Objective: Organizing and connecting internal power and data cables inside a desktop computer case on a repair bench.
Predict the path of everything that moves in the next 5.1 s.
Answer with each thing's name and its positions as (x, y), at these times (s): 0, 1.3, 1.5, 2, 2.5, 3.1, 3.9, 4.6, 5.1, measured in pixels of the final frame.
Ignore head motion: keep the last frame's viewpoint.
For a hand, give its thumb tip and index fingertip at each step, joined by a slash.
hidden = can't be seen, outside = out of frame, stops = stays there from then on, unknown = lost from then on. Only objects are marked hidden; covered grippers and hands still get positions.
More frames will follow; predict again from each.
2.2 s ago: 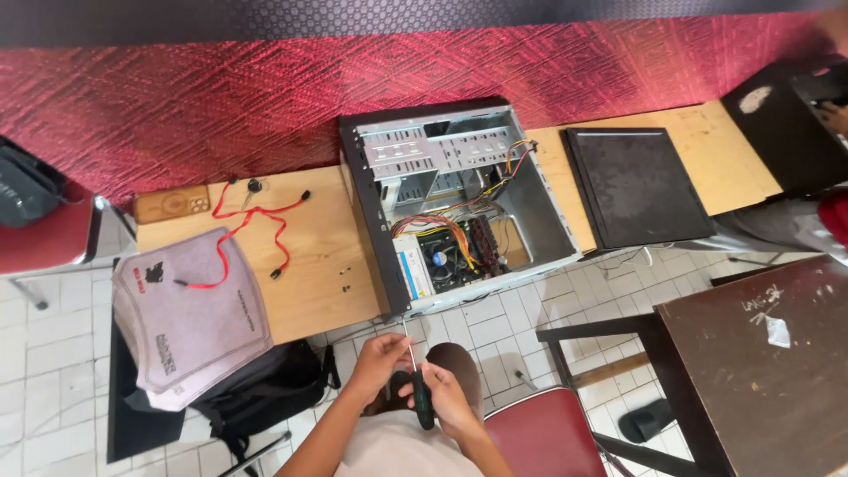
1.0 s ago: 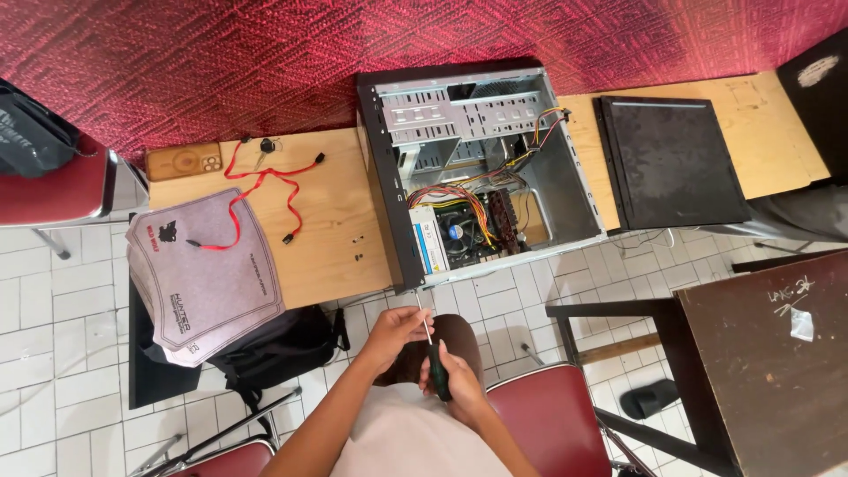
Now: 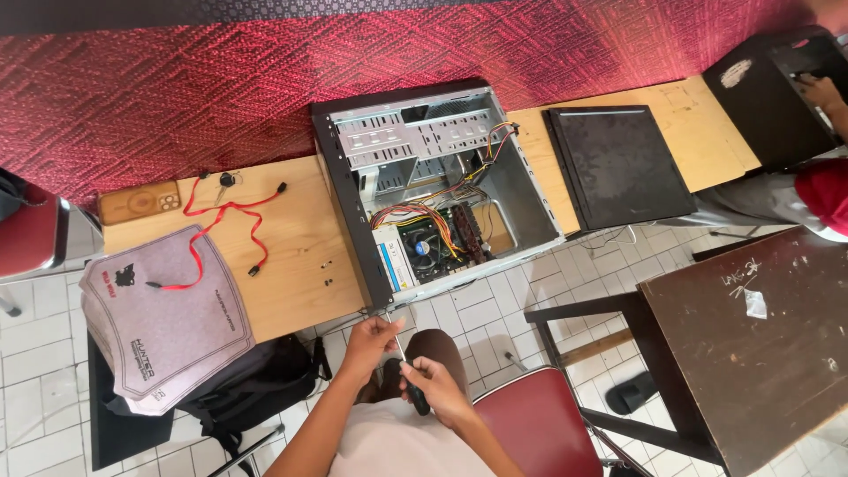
left hand: (402, 322)/(393, 334) (404, 326)/(400, 339) (397, 324)/(400, 333) (317, 281)/(313, 277) (337, 289)/(334, 280) (350, 326)/(350, 327) (376, 325)/(379, 325) (381, 329)/(388, 333) (382, 321)/(386, 323)
right hand: (403, 364)/(407, 377) (406, 353)/(397, 375) (412, 343)/(400, 372) (396, 357)/(409, 370) (407, 344)/(400, 363) (402, 340)/(400, 360) (396, 354)/(387, 372) (399, 365)/(390, 382) (393, 348)/(388, 362)

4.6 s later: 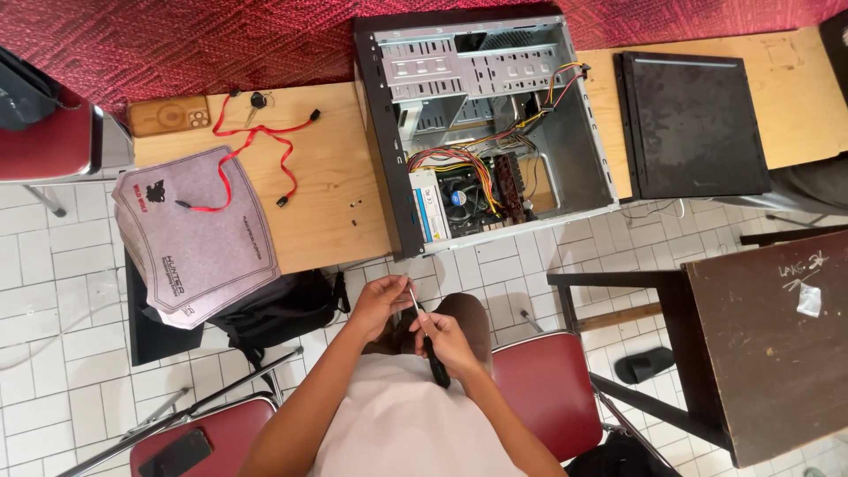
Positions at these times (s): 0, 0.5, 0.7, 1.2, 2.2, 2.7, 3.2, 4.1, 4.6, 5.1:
screwdriver with dark green handle: (428, 344) (422, 328) (421, 322) (416, 320) hidden hidden (428, 312) (428, 319) (425, 318) (421, 311)
left hand: (406, 276)/(412, 281) (407, 267)/(410, 270) (408, 262)/(408, 264) (405, 263)/(404, 265) (416, 245)/(419, 253) (419, 284)/(425, 292) (426, 291)/(429, 298) (429, 308)/(427, 308) (432, 300)/(422, 310) (423, 282)/(418, 294)
right hand: (421, 314)/(410, 329) (416, 296)/(409, 309) (415, 289)/(408, 300) (411, 289)/(404, 300) unknown

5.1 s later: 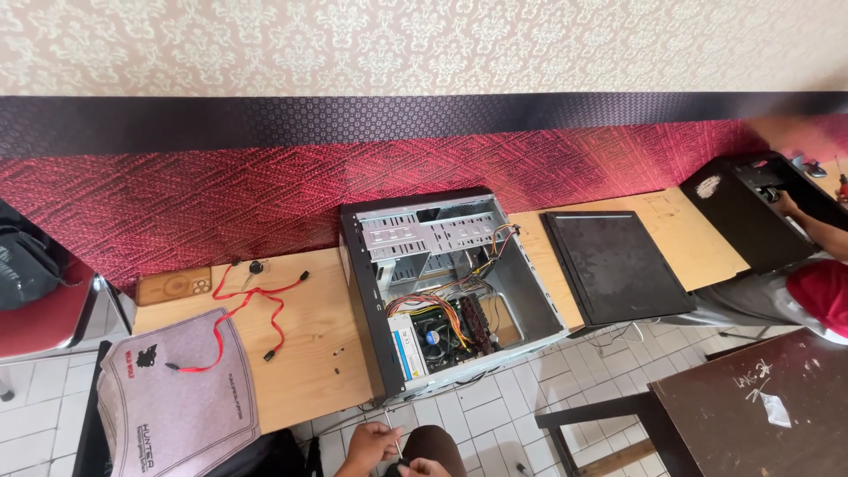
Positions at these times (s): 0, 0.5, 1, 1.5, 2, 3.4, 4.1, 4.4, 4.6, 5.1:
left hand: (402, 426)/(398, 440) (404, 422)/(393, 439) (398, 423)/(402, 431) (401, 420)/(392, 437) (399, 416)/(391, 434) (332, 373)/(340, 375) (352, 387)/(356, 391) (364, 407)/(366, 412) (362, 407)/(365, 413) (379, 417)/(378, 416)
right hand: (397, 466)/(407, 472) (398, 471)/(408, 476) (401, 465)/(395, 476) (397, 473)/(402, 476) (398, 473)/(408, 474) (404, 464)/(414, 474) (403, 464)/outside (403, 461)/(392, 475) (400, 462)/(390, 474) (410, 466)/outside

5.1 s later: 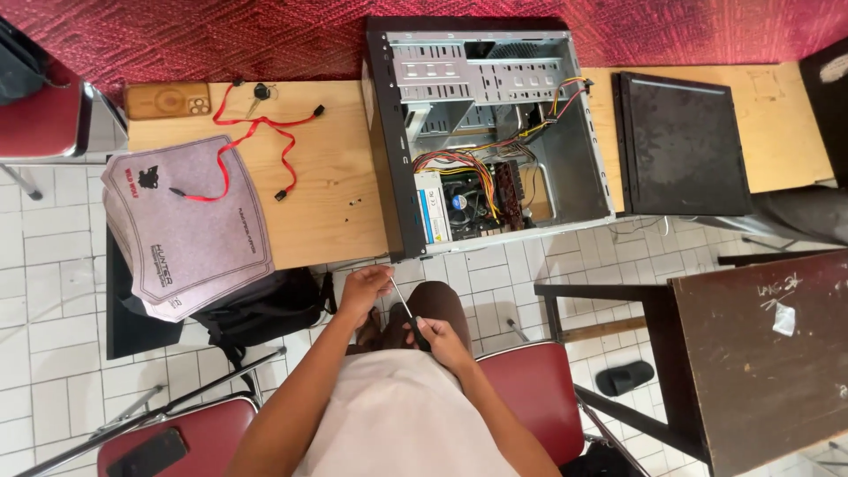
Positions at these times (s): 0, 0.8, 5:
screwdriver with dark green handle: (415, 325) (443, 313) (452, 297)
left hand: (391, 270)/(390, 269) (432, 265)/(426, 262) (443, 277)/(443, 285)
right hand: (418, 319)/(405, 330) (448, 315)/(440, 319) (438, 300)/(449, 304)

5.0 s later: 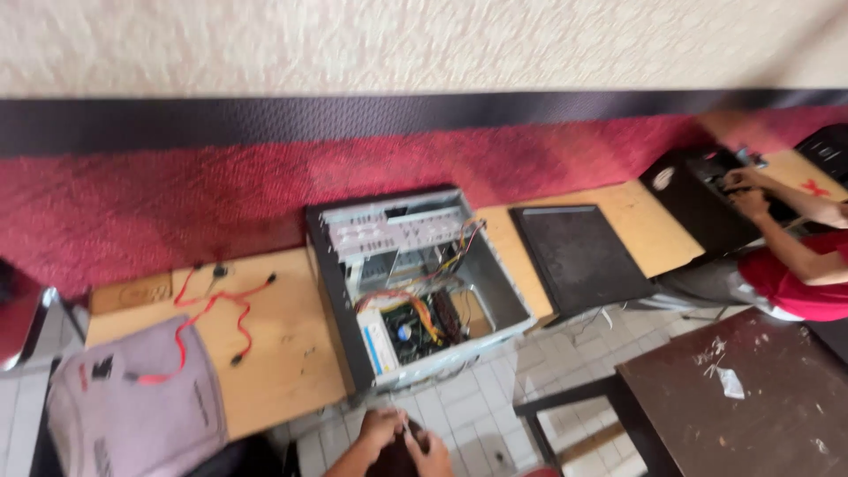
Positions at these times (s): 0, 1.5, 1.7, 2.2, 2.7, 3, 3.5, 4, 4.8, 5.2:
screwdriver with dark green handle: (417, 435) (412, 455) (413, 458) (418, 454) (417, 449) (415, 458) (415, 451) (418, 447) (413, 462) (414, 461)
left hand: (404, 415)/(405, 423) (412, 429)/(411, 439) (412, 425)/(403, 439) (407, 418)/(407, 427) (413, 420)/(411, 434) (412, 417)/(402, 434) (405, 423)/(410, 422) (410, 413)/(402, 429) (408, 428)/(402, 434) (408, 421)/(405, 424)
right hand: (404, 442)/(417, 445) (423, 443)/(413, 458) (419, 450)/(418, 465) (428, 445)/(418, 464) (429, 440)/(422, 460) (415, 452)/(417, 463) (421, 438)/(414, 451) (413, 452)/(417, 464) (414, 446)/(407, 468) (414, 454)/(407, 473)

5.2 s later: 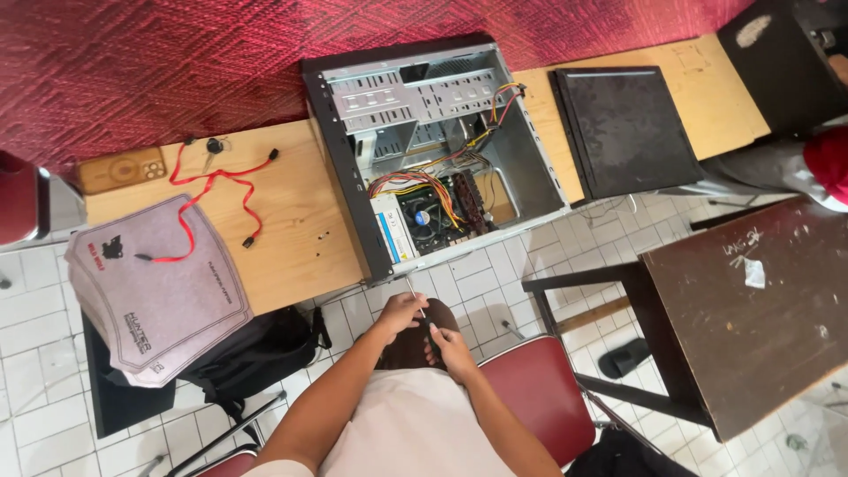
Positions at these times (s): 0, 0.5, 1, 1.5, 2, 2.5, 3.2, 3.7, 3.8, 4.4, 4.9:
screwdriver with dark green handle: (431, 331) (424, 335) (431, 328) (429, 329) (427, 327) (431, 329) (441, 329) (439, 325) (440, 332) (425, 344) (416, 343)
left hand: (425, 297)/(422, 299) (422, 300)/(416, 305) (422, 298)/(428, 302) (425, 296)/(417, 308) (412, 277)/(415, 286) (416, 287)/(415, 289) (425, 277)/(426, 267) (427, 277)/(430, 269) (434, 290)/(439, 284) (414, 287)/(419, 282) (393, 286)/(397, 279)
right hand: (431, 326)/(424, 340) (422, 322)/(418, 339) (426, 320)/(420, 337) (430, 314)/(424, 334) (425, 322)/(426, 339) (438, 317)/(425, 339) (439, 325)/(430, 334) (445, 318)/(429, 332) (448, 312)/(428, 335) (428, 340)/(419, 356) (419, 337)/(409, 353)

